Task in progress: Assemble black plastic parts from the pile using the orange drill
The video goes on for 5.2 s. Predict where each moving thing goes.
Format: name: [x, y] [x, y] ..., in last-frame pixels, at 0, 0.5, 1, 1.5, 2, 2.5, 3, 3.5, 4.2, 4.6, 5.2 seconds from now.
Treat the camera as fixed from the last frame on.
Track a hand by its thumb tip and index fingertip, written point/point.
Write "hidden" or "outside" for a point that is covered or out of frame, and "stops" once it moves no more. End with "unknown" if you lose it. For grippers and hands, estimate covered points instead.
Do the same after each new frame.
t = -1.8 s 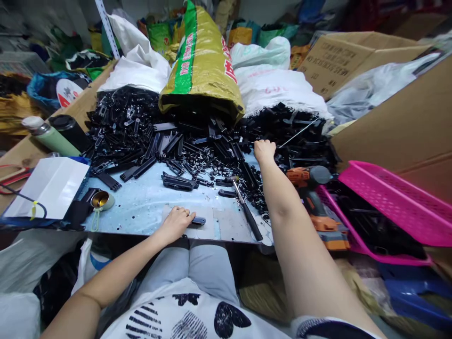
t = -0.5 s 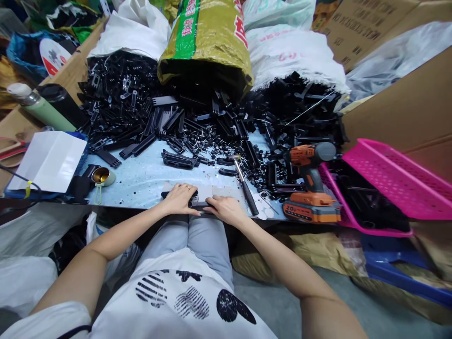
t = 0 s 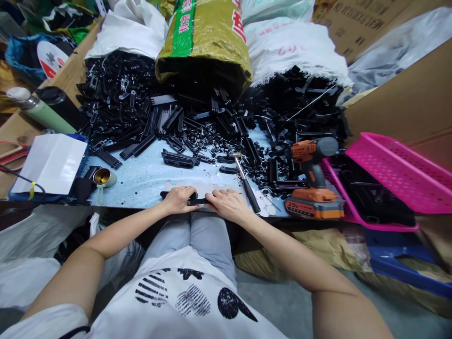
white paper sheet: [52, 163] [52, 163] [52, 163] [52, 163] [52, 163] [52, 163] [52, 163] [52, 163] [52, 163] [52, 163] [37, 166]
black plastic base piece with hinged arm: [179, 195] [189, 192] [189, 192] [189, 192] [187, 192] [188, 192] [190, 192] [194, 192] [202, 242] [180, 185] [181, 178]
black plastic slotted strip: [201, 201] [207, 198] [207, 198] [207, 198] [207, 198] [207, 198] [207, 198] [205, 196] [209, 246] [181, 187] [181, 183]
left hand: [201, 209]/[197, 195] [203, 144]/[205, 144] [190, 145]/[193, 142] [194, 151]/[197, 147] [170, 187]/[171, 184] [172, 189]/[175, 185] [174, 193]/[177, 188] [199, 205]/[199, 189] [176, 234]/[197, 236] [199, 192]/[192, 174] [77, 170]/[67, 163]
right hand: [206, 204]/[210, 199] [216, 163]/[216, 163] [215, 150]/[215, 147] [207, 187]/[207, 186] [205, 192]/[201, 192] [205, 191]/[203, 191] [206, 188]/[206, 189] [208, 200]/[203, 191] [216, 240]/[195, 226] [223, 155]/[225, 148] [233, 181]/[237, 176]

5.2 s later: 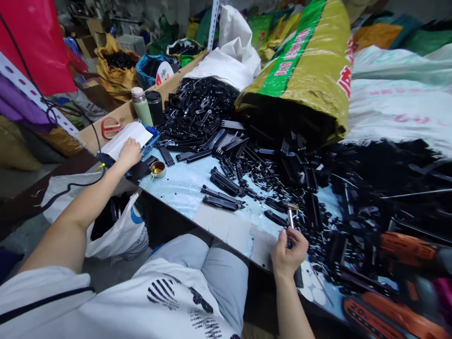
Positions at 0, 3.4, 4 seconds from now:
white paper sheet: [126, 140] [121, 131] [130, 141]
left hand: [144, 154]/[140, 145] [127, 144]/[126, 144] [165, 155]/[162, 149]

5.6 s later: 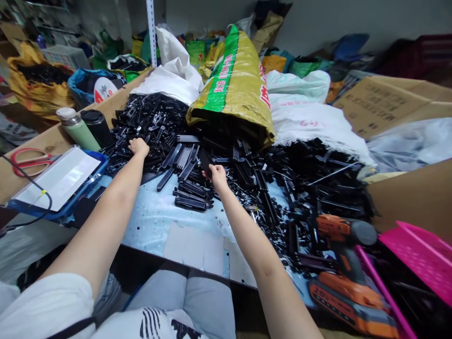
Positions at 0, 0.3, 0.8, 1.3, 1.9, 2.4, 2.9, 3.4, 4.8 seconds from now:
black plastic base piece: [206, 163] [217, 180] [220, 250] [207, 253] [210, 255] [195, 238] [198, 243] [193, 248] [187, 243]
narrow black plastic arm: hidden [147, 134] [179, 237] [192, 250] [203, 256] [193, 240] hidden hidden hidden
black plastic slotted strip: hidden hidden hidden hidden hidden hidden [317, 221] [309, 227] [233, 301]
left hand: [149, 146]/[144, 143] [149, 134]/[148, 132] [186, 245]/[188, 243] [197, 248]/[202, 231] [203, 249]/[210, 234] [188, 235]/[193, 223] [198, 245]/[209, 243] [208, 249]/[214, 231] [208, 273]/[207, 245]
right hand: [210, 164]/[213, 168] [219, 192]/[221, 184] [225, 254]/[233, 238] [209, 245]/[203, 225] [207, 257]/[213, 231] [197, 244]/[196, 224] [291, 196]/[292, 198] [283, 209]/[285, 204] [216, 272]/[221, 263]

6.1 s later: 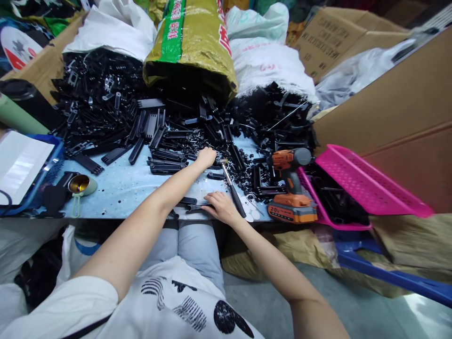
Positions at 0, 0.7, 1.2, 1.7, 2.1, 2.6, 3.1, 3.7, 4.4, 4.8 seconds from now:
black plastic base piece: [185, 201] [180, 200] [180, 200] [180, 200] [179, 200] [190, 227] [193, 240] [162, 179] stops
black plastic slotted strip: [200, 209] [201, 214] [201, 214] [201, 214] [201, 214] [203, 231] [205, 243] [162, 183] stops
black plastic base piece: hidden hidden hidden hidden hidden hidden hidden [216, 134] [186, 203] [185, 201]
left hand: [212, 157]/[213, 156] [161, 191]/[163, 190] [163, 200]/[167, 194] [161, 201]/[165, 192] [163, 202]/[166, 192] [189, 222]/[179, 217] unknown
right hand: [205, 205]/[205, 198] [223, 154]/[230, 149] [208, 150]/[208, 147] [200, 169]/[199, 166] [195, 201]/[192, 202] [207, 230]/[215, 223] [170, 206]/[168, 199] [213, 139]/[215, 132] [184, 210]/[183, 200] [183, 207]/[182, 197]

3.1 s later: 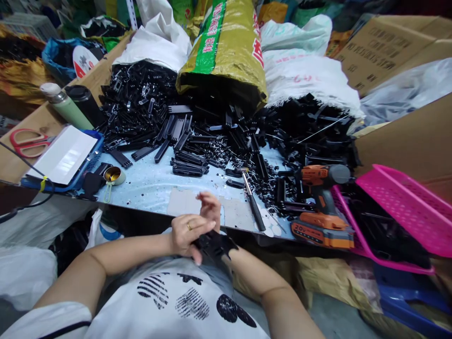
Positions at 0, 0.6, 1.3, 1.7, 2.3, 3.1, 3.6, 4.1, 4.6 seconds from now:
black plastic base piece: [208, 242] [184, 179] stops
black plastic slotted strip: [222, 246] [183, 183] stops
black plastic base piece: hidden [240, 141] [202, 204] [202, 202] [216, 201] [224, 207] [214, 198] [216, 199] [217, 200]
narrow black plastic arm: hidden hidden hidden [149, 115] [189, 178] [188, 195] [184, 191] [193, 195] [203, 199]
right hand: [190, 204]/[188, 198] [238, 146]/[240, 139] [201, 212]/[201, 202] [200, 208]/[200, 199] [216, 191]/[210, 190] [221, 213]/[219, 204] [225, 215]/[214, 211] [211, 191]/[209, 180] [213, 207]/[211, 188]

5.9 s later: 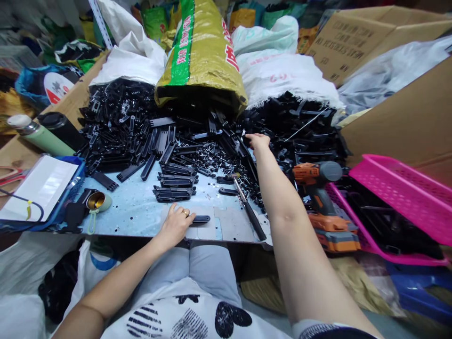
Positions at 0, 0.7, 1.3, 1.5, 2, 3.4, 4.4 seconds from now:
black plastic base piece: [194, 219] [180, 227] [183, 223] [182, 224] [201, 221] [194, 220] [194, 220]
black plastic slotted strip: [246, 139] [221, 217] [208, 237] [207, 234] [219, 229] [218, 240] [218, 240]
left hand: [188, 219]/[195, 215] [213, 235]/[216, 226] [205, 240]/[200, 221] [205, 239]/[197, 219] [216, 214]/[214, 199] [175, 212]/[176, 210] [177, 220]/[180, 218]
right hand: [249, 127]/[245, 129] [209, 232]/[206, 221] [212, 239]/[217, 232] [213, 236]/[216, 229] [218, 232]/[220, 224] [217, 200]/[217, 197] [214, 219]/[213, 219]

